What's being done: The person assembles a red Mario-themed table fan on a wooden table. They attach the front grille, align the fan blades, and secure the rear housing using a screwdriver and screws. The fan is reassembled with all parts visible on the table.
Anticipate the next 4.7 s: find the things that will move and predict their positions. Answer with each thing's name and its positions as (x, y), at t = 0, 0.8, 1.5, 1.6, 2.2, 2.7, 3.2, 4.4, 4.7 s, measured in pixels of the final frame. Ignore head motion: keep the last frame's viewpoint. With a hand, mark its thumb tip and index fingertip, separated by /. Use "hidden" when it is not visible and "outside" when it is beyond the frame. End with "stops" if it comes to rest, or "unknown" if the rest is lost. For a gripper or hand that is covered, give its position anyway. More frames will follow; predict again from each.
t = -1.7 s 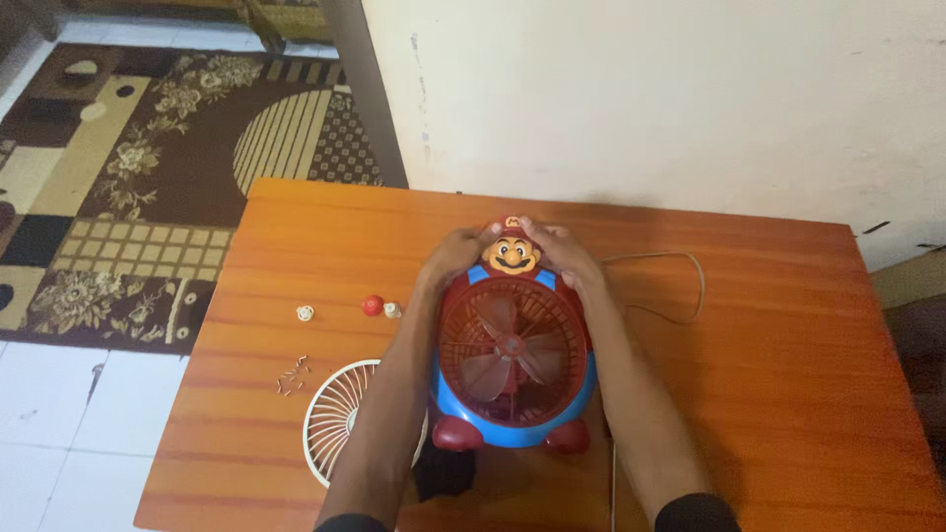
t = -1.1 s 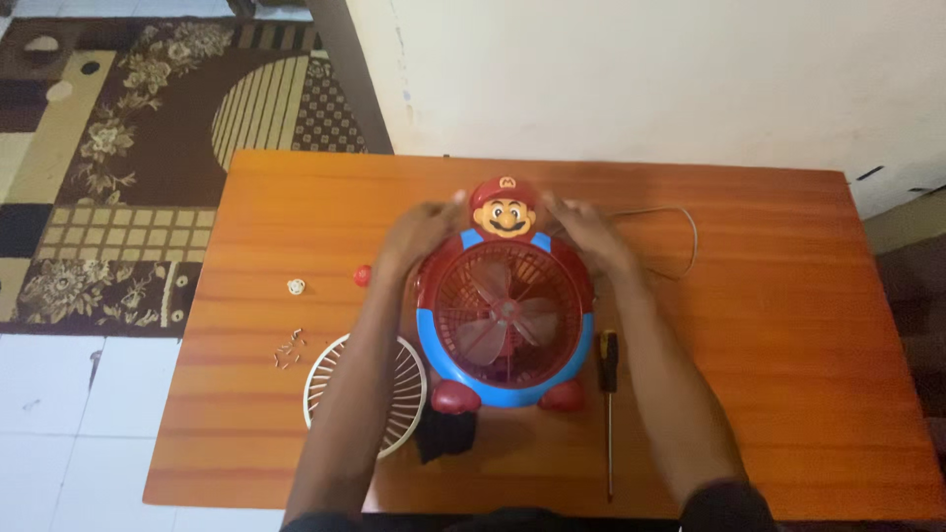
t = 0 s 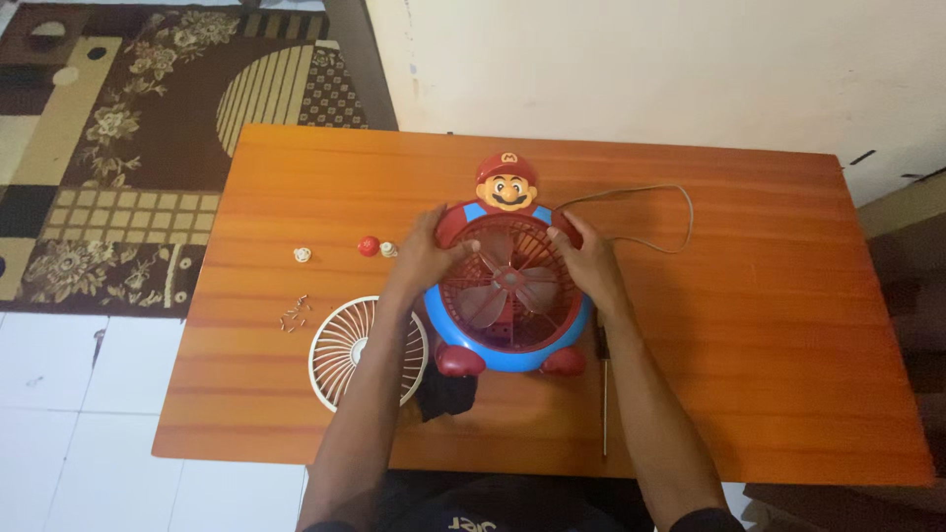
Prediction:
red and blue Mario fan front cover: (507, 276) (587, 215) (614, 201) (598, 210) (602, 218) (570, 240) (541, 266) (533, 272) (533, 272)
red fan rear housing with blades: (508, 290) (508, 290) (499, 280) (500, 277) (513, 282) (520, 284) (517, 283) (526, 287) (529, 285)
left hand: (471, 242)/(440, 203) (416, 154)/(448, 159) (446, 214)/(454, 200) (445, 217)/(455, 200) (457, 214)/(467, 198) (460, 216)/(471, 199) (469, 235)/(474, 209) (471, 229)/(467, 212) (477, 225)/(464, 210)
right hand: (552, 230)/(567, 212) (594, 194)/(565, 208) (647, 174)/(609, 171) (628, 184)/(593, 186) (626, 203)/(595, 204) (574, 210)/(556, 216) (562, 215)/(562, 209) (559, 214)/(571, 195) (559, 216)/(571, 197)

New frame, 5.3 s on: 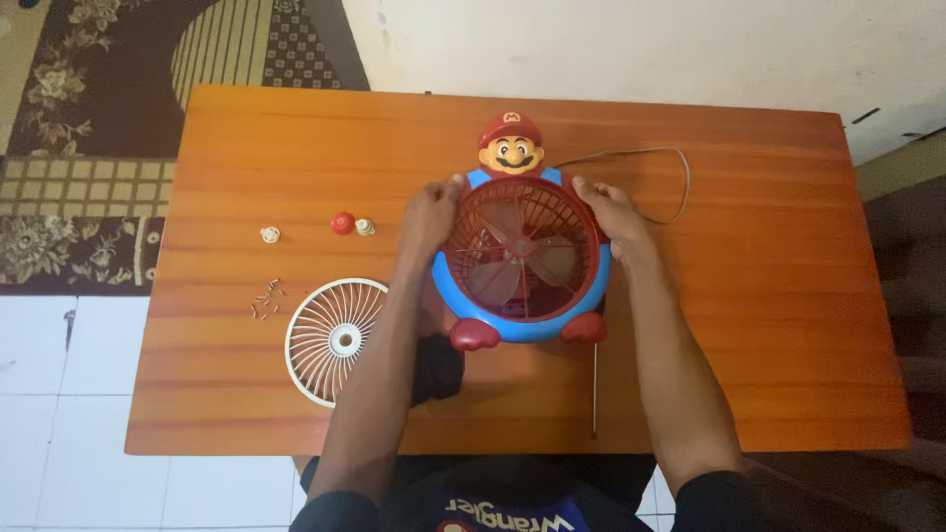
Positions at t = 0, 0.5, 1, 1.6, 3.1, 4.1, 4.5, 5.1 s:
red and blue Mario fan front cover: (520, 247) (530, 253) (518, 249) (486, 231) hidden hidden hidden hidden
red fan rear housing with blades: (517, 257) (528, 264) (518, 260) (433, 234) (500, 250) (503, 252) (502, 253) (485, 255)
black and yellow screwdriver: (596, 369) (596, 369) (596, 369) (596, 369) (596, 369) (596, 369) (625, 394) (610, 304)
left hand: (455, 179)/(452, 199) (448, 306)/(453, 326) (468, 317)/(470, 326) (484, 302)/(443, 305) (423, 243)/(422, 239) (425, 238)/(427, 240) (420, 243)/(414, 231) (404, 274)/(399, 254)
right hand: (581, 179)/(573, 191) (585, 334)/(573, 326) (570, 323)/(562, 315) (562, 266)/(550, 256) (572, 272)/(569, 238) (576, 274)/(569, 255) (645, 295)/(691, 286) (610, 266)/(624, 240)

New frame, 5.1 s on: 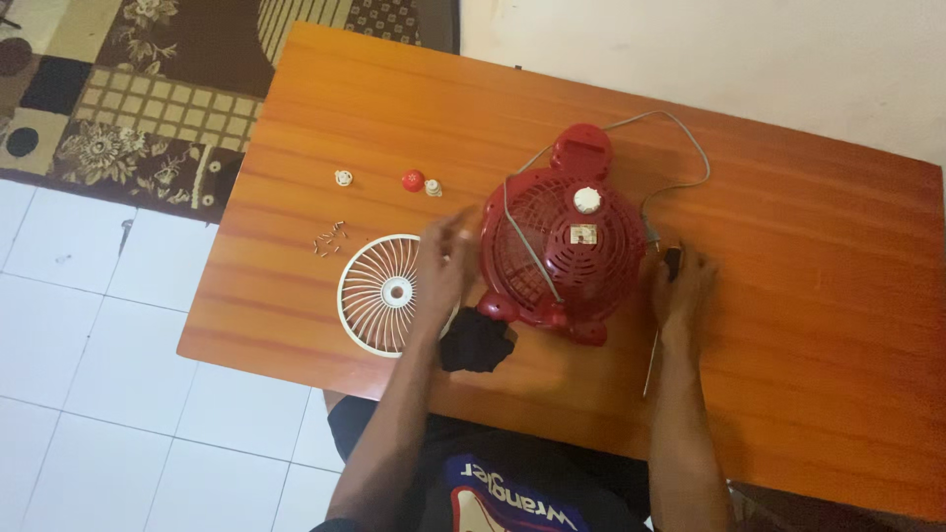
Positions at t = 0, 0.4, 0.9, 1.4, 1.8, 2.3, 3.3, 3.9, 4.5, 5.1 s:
small metal screw: hidden hidden hidden hidden (529, 333) (577, 307) (590, 324) (588, 323) (585, 330) hidden
left hand: (464, 240)/(460, 220) (293, 242)/(296, 230) (334, 224)/(329, 225) (333, 222)/(329, 221) (483, 307)/(482, 296) (506, 313)/(505, 304) (489, 307)/(492, 298) (484, 306)/(489, 300) (487, 313)/(493, 305) (483, 298)/(488, 278)
right hand: (665, 267)/(684, 243) (464, 277)/(457, 259) (353, 224)/(350, 216) (352, 222)/(353, 215) (527, 339)/(526, 329) (575, 309)/(581, 300) (588, 323)/(592, 319) (588, 324)/(596, 321) (584, 337)/(590, 325) (651, 279)/(681, 272)

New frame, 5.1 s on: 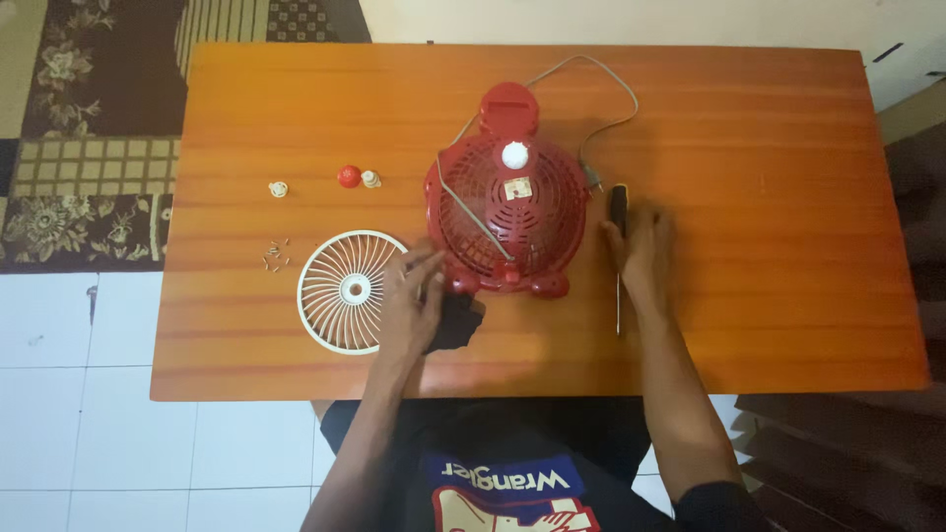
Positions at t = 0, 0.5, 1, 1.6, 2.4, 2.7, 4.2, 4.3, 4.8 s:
black and yellow screwdriver: (618, 239) (619, 211) (607, 227) (606, 229) (613, 250) (608, 243) (620, 257) (613, 259) (614, 243)
left hand: (440, 273)/(441, 252) (551, 276)/(558, 244) (573, 267)/(578, 247) (574, 262)/(576, 247) (587, 272)/(595, 239) (587, 265)/(590, 232) (579, 283)/(592, 246) (583, 281)/(593, 248) (590, 288)/(597, 235)
right hand: (611, 223)/(640, 211) (598, 234)/(627, 203) (582, 245)/(610, 227) (582, 247)/(608, 221) (588, 265)/(619, 207) (577, 255)/(613, 219) (585, 291)/(603, 224) (588, 278)/(596, 238) (571, 266)/(611, 232)

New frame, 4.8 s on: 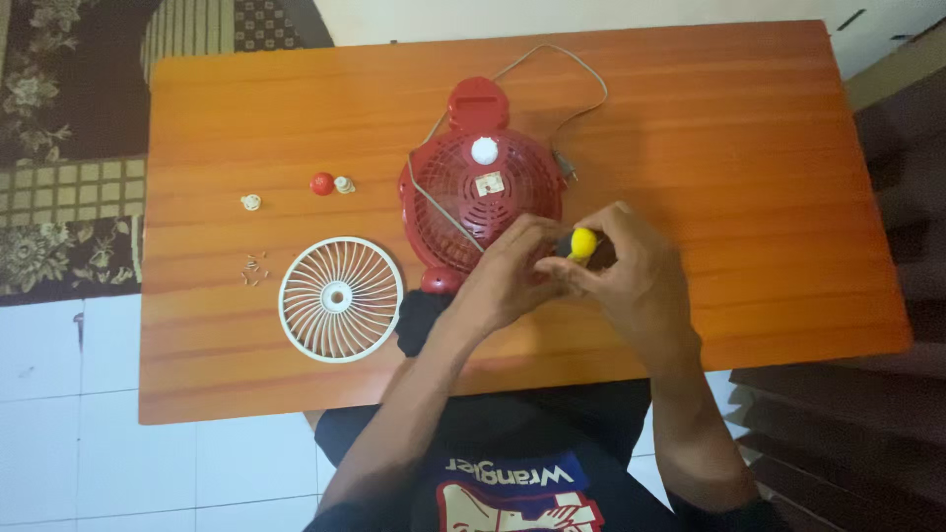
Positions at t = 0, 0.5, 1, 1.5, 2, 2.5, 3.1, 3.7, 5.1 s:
black and yellow screwdriver: (578, 244) (568, 259) (584, 258) (578, 249) (568, 259) (569, 256) (570, 263) (564, 255) (474, 245)
left hand: (564, 288)/(565, 236) (556, 283)/(559, 258) (560, 282)/(571, 246) (562, 274)/(558, 245) (563, 284)/(561, 249) (560, 281)/(562, 249) (554, 287)/(565, 254) (509, 264)/(528, 200) (454, 279)/(459, 265)
right hand: (543, 268)/(579, 231) (550, 291)/(562, 231) (567, 282)/(577, 236) (549, 268)/(584, 236) (559, 308)/(554, 235) (551, 274)/(567, 230) (553, 292)/(555, 238) (542, 273)/(557, 239) (451, 266)/(468, 227)

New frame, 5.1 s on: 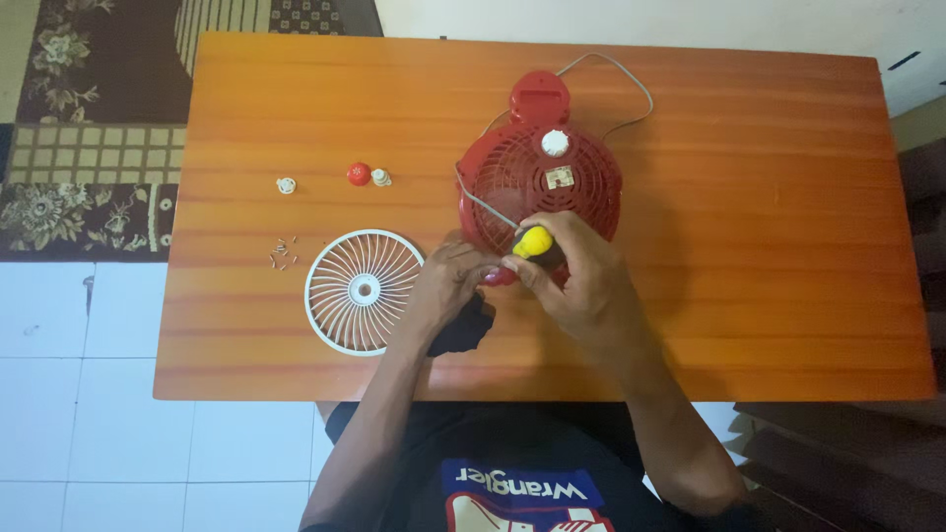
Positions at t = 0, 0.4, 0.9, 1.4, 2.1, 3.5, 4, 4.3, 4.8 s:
left hand: (490, 274)/(496, 261) (497, 277)/(492, 262) (498, 272)/(502, 259) (498, 265)/(500, 251) (513, 279)/(512, 235) stops
right hand: (507, 263)/(528, 225) (499, 259)/(538, 231) (498, 267)/(523, 225) (491, 270)/(522, 226) (500, 272)/(528, 235) (504, 290)/(512, 239) (498, 270)/(524, 231) (507, 290)/(516, 238) (493, 272)/(518, 234)

